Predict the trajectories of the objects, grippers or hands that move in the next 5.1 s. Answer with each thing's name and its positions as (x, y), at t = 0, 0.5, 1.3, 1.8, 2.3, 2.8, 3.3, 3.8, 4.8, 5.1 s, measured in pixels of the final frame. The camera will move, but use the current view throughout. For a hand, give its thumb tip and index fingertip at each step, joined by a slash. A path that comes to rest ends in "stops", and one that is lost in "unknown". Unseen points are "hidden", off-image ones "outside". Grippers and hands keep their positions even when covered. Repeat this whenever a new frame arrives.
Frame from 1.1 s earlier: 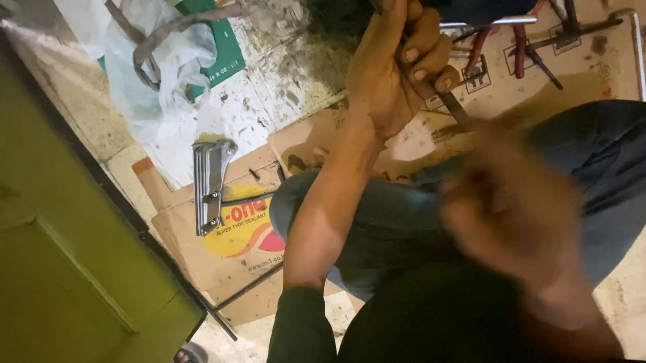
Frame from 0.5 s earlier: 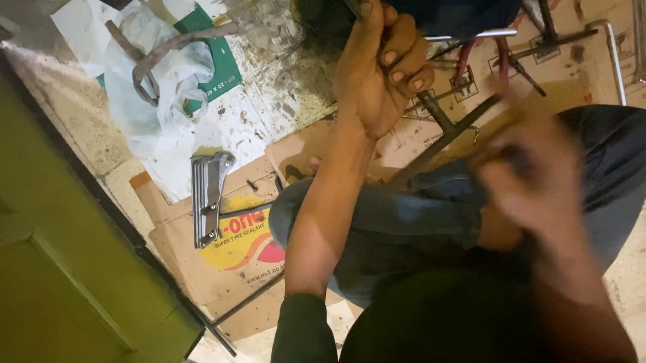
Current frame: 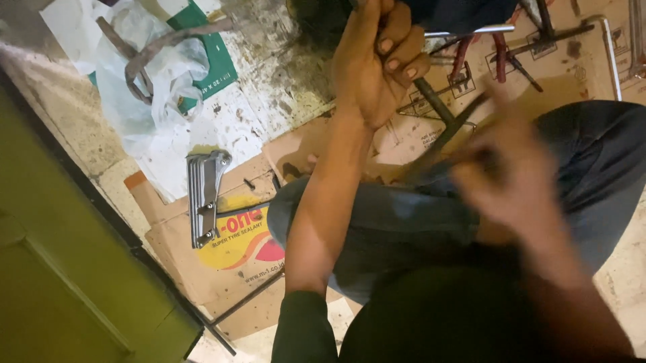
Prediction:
dark metal T-handle socket wrench: (412, 75) (413, 69) (392, 51) (386, 48) (380, 46) (381, 44) (382, 48) (379, 45) (413, 75) (411, 60)
left hand: (365, 3)/(385, 15) outside/(385, 8) outside outside outside outside outside/(345, 7) outside (380, 26)/(411, 30) (396, 20)/(424, 26)
right hand: (451, 177)/(462, 164) (464, 172)/(472, 162) (420, 221)/(436, 208) (387, 228)/(395, 211) (409, 207)/(414, 187) (461, 173)/(478, 158) (424, 203)/(436, 181) (413, 214)/(427, 203) (445, 182)/(447, 129) (470, 128)/(481, 111)

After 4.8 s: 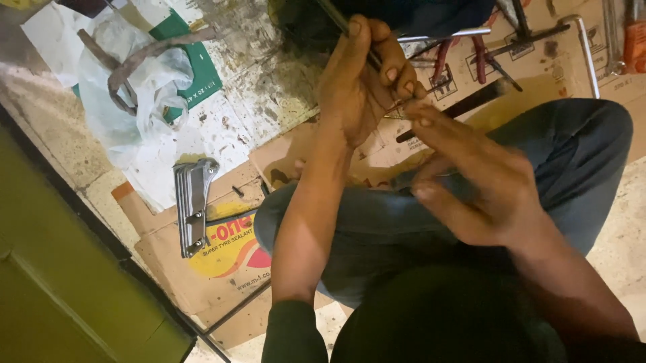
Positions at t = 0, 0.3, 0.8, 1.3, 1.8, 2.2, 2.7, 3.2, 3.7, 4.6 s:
dark metal T-handle socket wrench: (388, 76) (386, 61) (375, 64) (378, 62) (376, 64) (380, 63) (494, 81) (521, 12) (505, 5) (515, 9)
left hand: (353, 29)/(384, 33) (368, 22)/(397, 28) (358, 25)/(389, 27) (355, 21)/(385, 15) (356, 26)/(383, 24) (352, 26)/(389, 23) (327, 47)/(327, 40) (444, 54)/(400, 42) (435, 19)/(404, 37) (262, 93)/(326, 63)
right hand: (423, 180)/(422, 128) (447, 127)/(455, 110) (414, 131)/(427, 97) (411, 104)/(417, 108) (402, 110)/(418, 110) (407, 124)/(419, 115) (528, 153)/(529, 142) (558, 59)/(584, 81) (527, 58)/(552, 47) (515, 97)/(524, 69)

